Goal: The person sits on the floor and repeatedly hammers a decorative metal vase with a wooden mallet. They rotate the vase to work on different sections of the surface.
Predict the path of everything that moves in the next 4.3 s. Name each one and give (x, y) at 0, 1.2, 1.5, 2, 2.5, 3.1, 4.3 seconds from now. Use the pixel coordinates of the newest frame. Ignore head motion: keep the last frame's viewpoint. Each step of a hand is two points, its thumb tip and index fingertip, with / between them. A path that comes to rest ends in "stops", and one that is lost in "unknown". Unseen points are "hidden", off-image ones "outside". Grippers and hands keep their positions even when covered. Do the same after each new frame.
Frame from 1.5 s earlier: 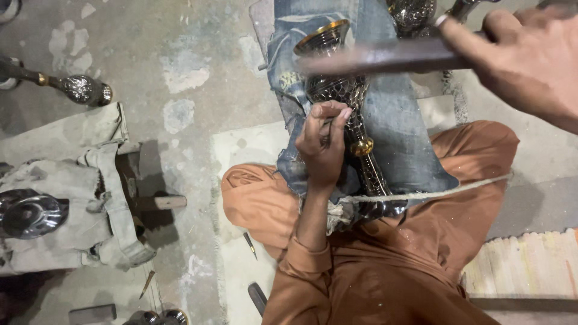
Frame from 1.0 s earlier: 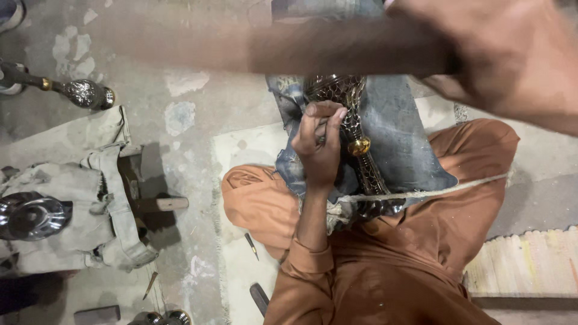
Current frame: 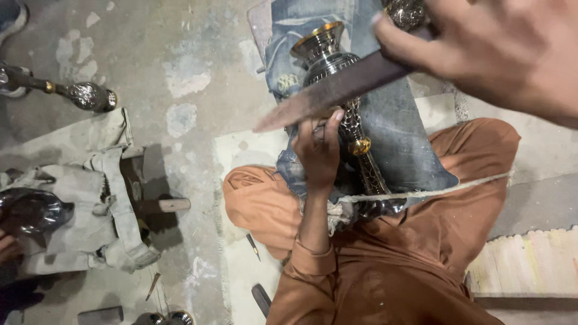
dark wooden mallet stick: (357, 79) (387, 101) (352, 113) (357, 115) (335, 113) (354, 102) (391, 96)
left hand: (336, 114)/(331, 111) (332, 120)/(326, 108) (333, 126)/(330, 118) (328, 123)/(326, 119) (329, 123)/(328, 114) (330, 126)/(329, 120) (329, 120)/(324, 118)
right hand: (425, 47)/(389, 22) (446, 86)/(406, 48) (447, 76)/(407, 47) (434, 76)/(397, 47) (435, 76)/(395, 41) (433, 74)/(398, 43) (466, 76)/(427, 49)

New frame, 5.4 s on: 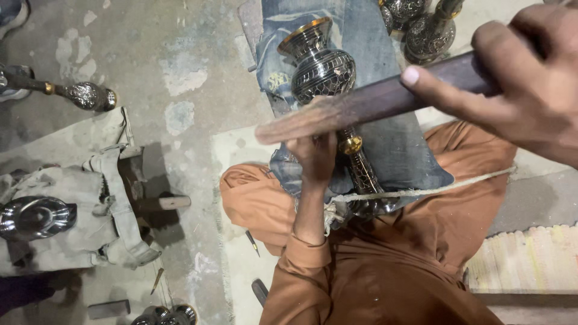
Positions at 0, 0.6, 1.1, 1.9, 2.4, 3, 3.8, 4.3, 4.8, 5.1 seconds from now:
dark wooden mallet stick: (393, 97) (389, 114) (426, 83) (363, 96) (346, 140) (390, 93) (355, 119) (394, 92) (396, 95) (421, 82)
left hand: (331, 118)/(330, 105) (337, 114)/(338, 109) (325, 114)/(320, 108) (330, 107)/(335, 94) (338, 114)/(341, 106) (341, 107)/(346, 110) (337, 113)/(340, 108) (334, 114)/(334, 103) (325, 116)/(322, 106) (326, 110)/(322, 101)
right hand: (468, 95)/(424, 82) (462, 88)/(477, 67) (511, 49)/(523, 79) (465, 68)/(427, 49) (471, 78)/(444, 49) (464, 75)/(414, 59) (462, 78)/(427, 55) (461, 73)/(414, 56) (496, 76)/(459, 50) (511, 54)/(519, 46)

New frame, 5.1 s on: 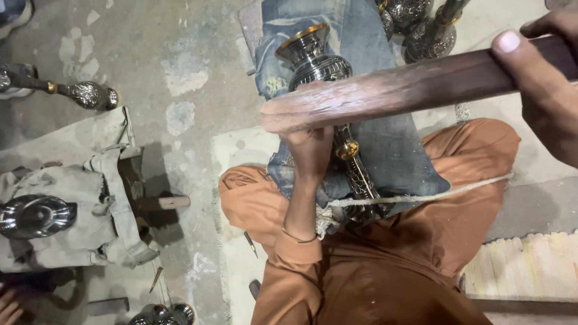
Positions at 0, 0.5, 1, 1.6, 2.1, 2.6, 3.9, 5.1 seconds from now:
dark wooden mallet stick: (420, 87) (375, 103) (372, 103) (354, 61) (363, 64) (381, 63) (389, 71) (290, 10)
left hand: (325, 113)/(321, 104) (333, 112)/(331, 94) (336, 106)/(333, 95) (329, 109)/(323, 100) (326, 107)/(322, 101) (325, 103)/(326, 105) (328, 107)/(329, 100) (305, 108)/(290, 91)
right hand: (510, 61)/(519, 53) (498, 50)/(511, 47) (475, 59)/(481, 35) (482, 56)/(461, 21) (486, 44)/(461, 20) (483, 44)/(470, 3) (487, 39)/(451, 10) (297, 44)/outside

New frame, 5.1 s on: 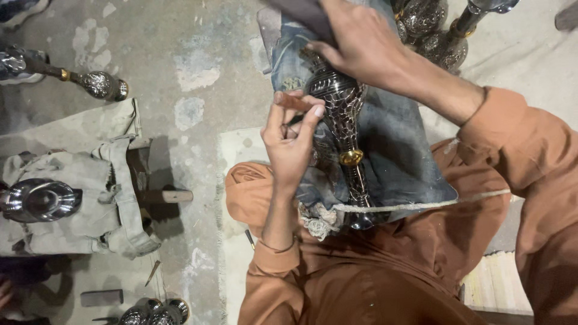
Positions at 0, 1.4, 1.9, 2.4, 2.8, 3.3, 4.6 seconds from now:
dark wooden mallet stick: (307, 14) (422, 58) (402, 51) (458, 27) (463, 16) (561, 13) hidden
small engraving chisel: (294, 103) (344, 85) (343, 81) (330, 74) (340, 65) (337, 66) (338, 58)
left hand: (316, 110)/(302, 92) (346, 95)/(347, 67) (344, 95)/(348, 67) (340, 86)/(333, 62) (348, 76)/(343, 47) (347, 79)/(337, 50) (347, 76)/(340, 44)
right hand: (312, 47)/outside (481, 72)/(510, 31) (471, 65)/(489, 30) (491, 82)/(527, 11) (483, 71)/(517, 13) (477, 46)/outside unknown

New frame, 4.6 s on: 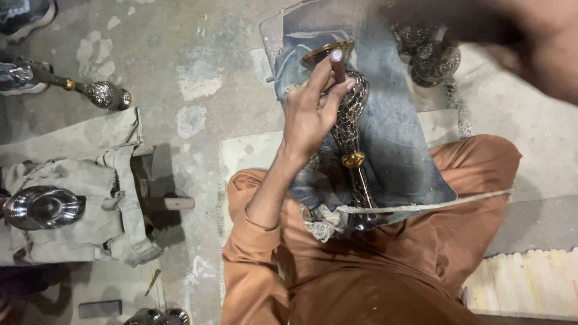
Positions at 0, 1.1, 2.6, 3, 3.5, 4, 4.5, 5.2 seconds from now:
dark wooden mallet stick: hidden (501, 20) (401, 40) (410, 41) (520, 26) (420, 36) (403, 48) (483, 84)
small engraving chisel: (338, 67) (344, 63) (348, 69) (349, 69) (346, 72) (342, 69) (339, 76) (286, 41)
left hand: (347, 84)/(339, 53) (350, 84)/(346, 44) (349, 88)/(350, 65) (349, 90)/(354, 66) (343, 91)/(351, 57) (342, 93)/(346, 61) (339, 94)/(342, 66) (304, 53)/(299, 26)

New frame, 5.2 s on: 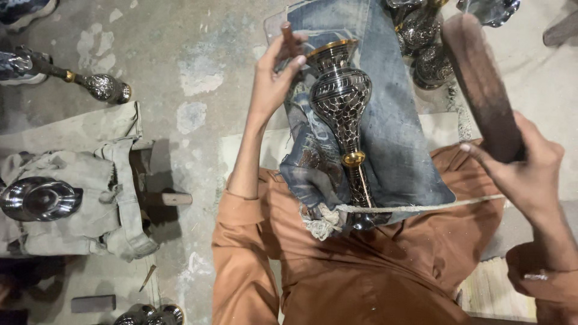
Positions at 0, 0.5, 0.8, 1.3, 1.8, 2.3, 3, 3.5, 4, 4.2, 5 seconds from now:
dark wooden mallet stick: (483, 88) (465, 97) (459, 92) (477, 92) (554, 88) (441, 85) (501, 61) (410, 95) (522, 95) (551, 68) (434, 87)
small engraving chisel: (289, 40) (303, 31) (317, 73) (366, 108) (357, 97) (357, 104) stops
left hand: (307, 52)/(303, 24) (311, 49)/(299, 22) (332, 86)/(331, 75) (352, 109)/(367, 99) (351, 108)/(355, 83) (352, 109)/(358, 97) (346, 108)/(354, 94) (350, 110)/(357, 103) (350, 110)/(356, 100) stops
right hand: (468, 147)/(498, 116) (457, 153)/(479, 123) (448, 159)/(463, 143) (493, 157)/(528, 111) (520, 125)/(542, 90) (514, 113)/(526, 91) (512, 112)/(518, 92) (504, 120)/(508, 108) (504, 119)/(511, 98) (516, 121)/(516, 101) (487, 115)/(506, 80)

